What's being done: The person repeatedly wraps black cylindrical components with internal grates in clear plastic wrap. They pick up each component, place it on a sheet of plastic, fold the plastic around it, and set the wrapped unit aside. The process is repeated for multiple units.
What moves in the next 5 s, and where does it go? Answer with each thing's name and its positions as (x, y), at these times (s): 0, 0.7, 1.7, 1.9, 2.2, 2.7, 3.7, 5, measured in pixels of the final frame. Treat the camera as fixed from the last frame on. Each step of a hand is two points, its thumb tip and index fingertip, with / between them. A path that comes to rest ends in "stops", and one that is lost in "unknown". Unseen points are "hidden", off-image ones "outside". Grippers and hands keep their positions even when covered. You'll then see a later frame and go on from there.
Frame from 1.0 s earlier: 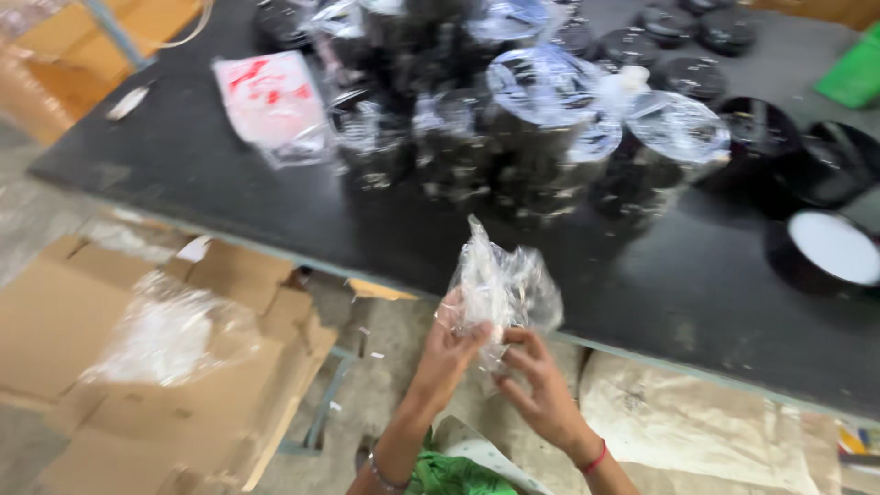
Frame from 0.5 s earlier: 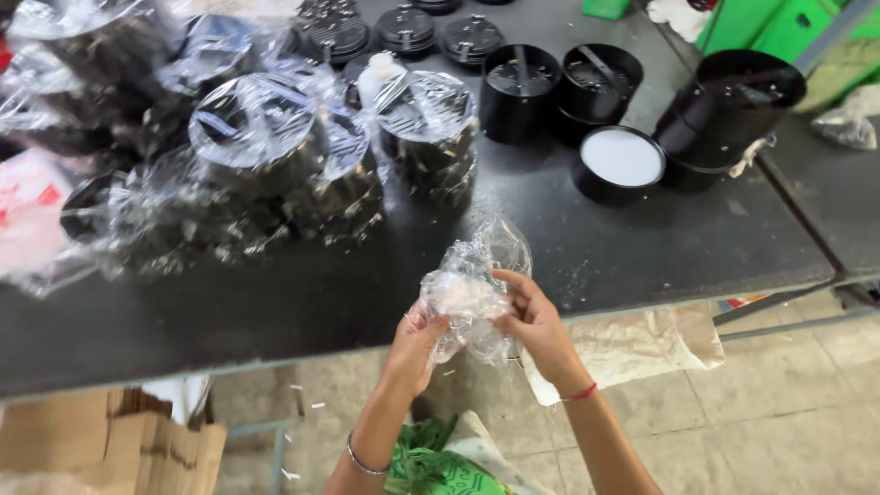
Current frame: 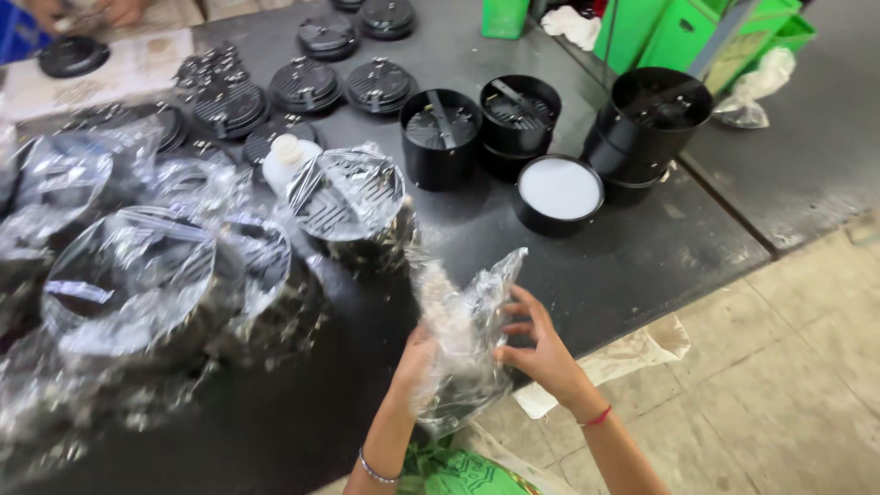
clear plastic bag: (470, 344) (437, 320) (485, 313) (486, 304) (482, 292) (483, 323) (460, 323) (470, 321)
crumpled plastic scrap: (447, 316) (649, 288) (671, 165) (688, 162) (698, 162) stops
left hand: (435, 329)/(447, 310) (411, 312)/(410, 300) (437, 314)/(429, 301) (437, 297)/(430, 288) (426, 296)/(427, 290) (407, 358)/(396, 352) (373, 326)/(373, 331) (441, 341)/(397, 333)
right hand: (497, 353)/(511, 288) (682, 274)/(673, 269) (660, 173)/(654, 167) (667, 188)/(677, 173) (559, 278)/(546, 261) (513, 274)/(510, 258) (512, 302)/(506, 268) (557, 327)/(557, 317)

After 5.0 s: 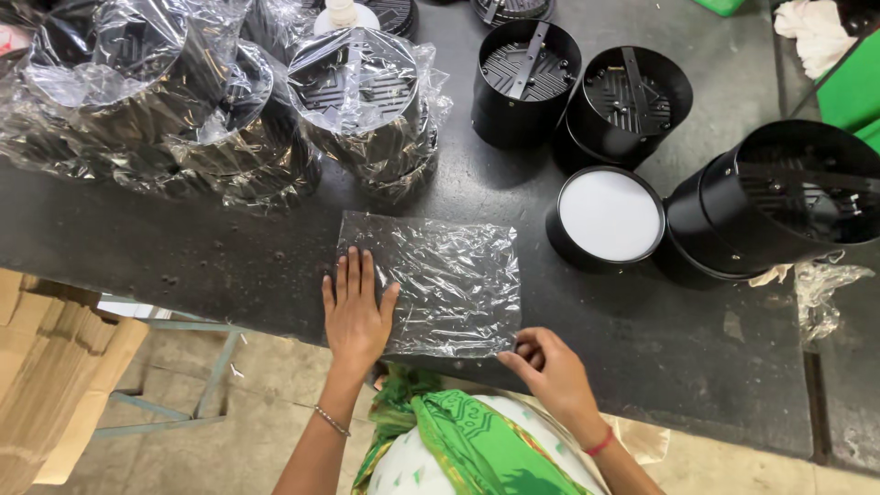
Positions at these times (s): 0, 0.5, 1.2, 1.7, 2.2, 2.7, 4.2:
clear plastic bag: (433, 286) (423, 285) (397, 276) (399, 271) (404, 276) (396, 268) (406, 284)
black cylinder with white face: (606, 220) (606, 220) (609, 221) (553, 305) (539, 344) (566, 320) (546, 324)
left hand: (394, 285)/(363, 252) (461, 291)/(418, 251) (458, 291)/(456, 288) (459, 290)/(477, 274) (459, 310)/(489, 292) (456, 294)/(468, 271) (477, 307)/(500, 262)
right hand: (510, 350)/(520, 341) (502, 351)/(508, 348) (604, 269)/(609, 254) (586, 311)/(588, 299) (614, 313)/(582, 305) (595, 356)/(588, 342) (576, 335)/(582, 314)

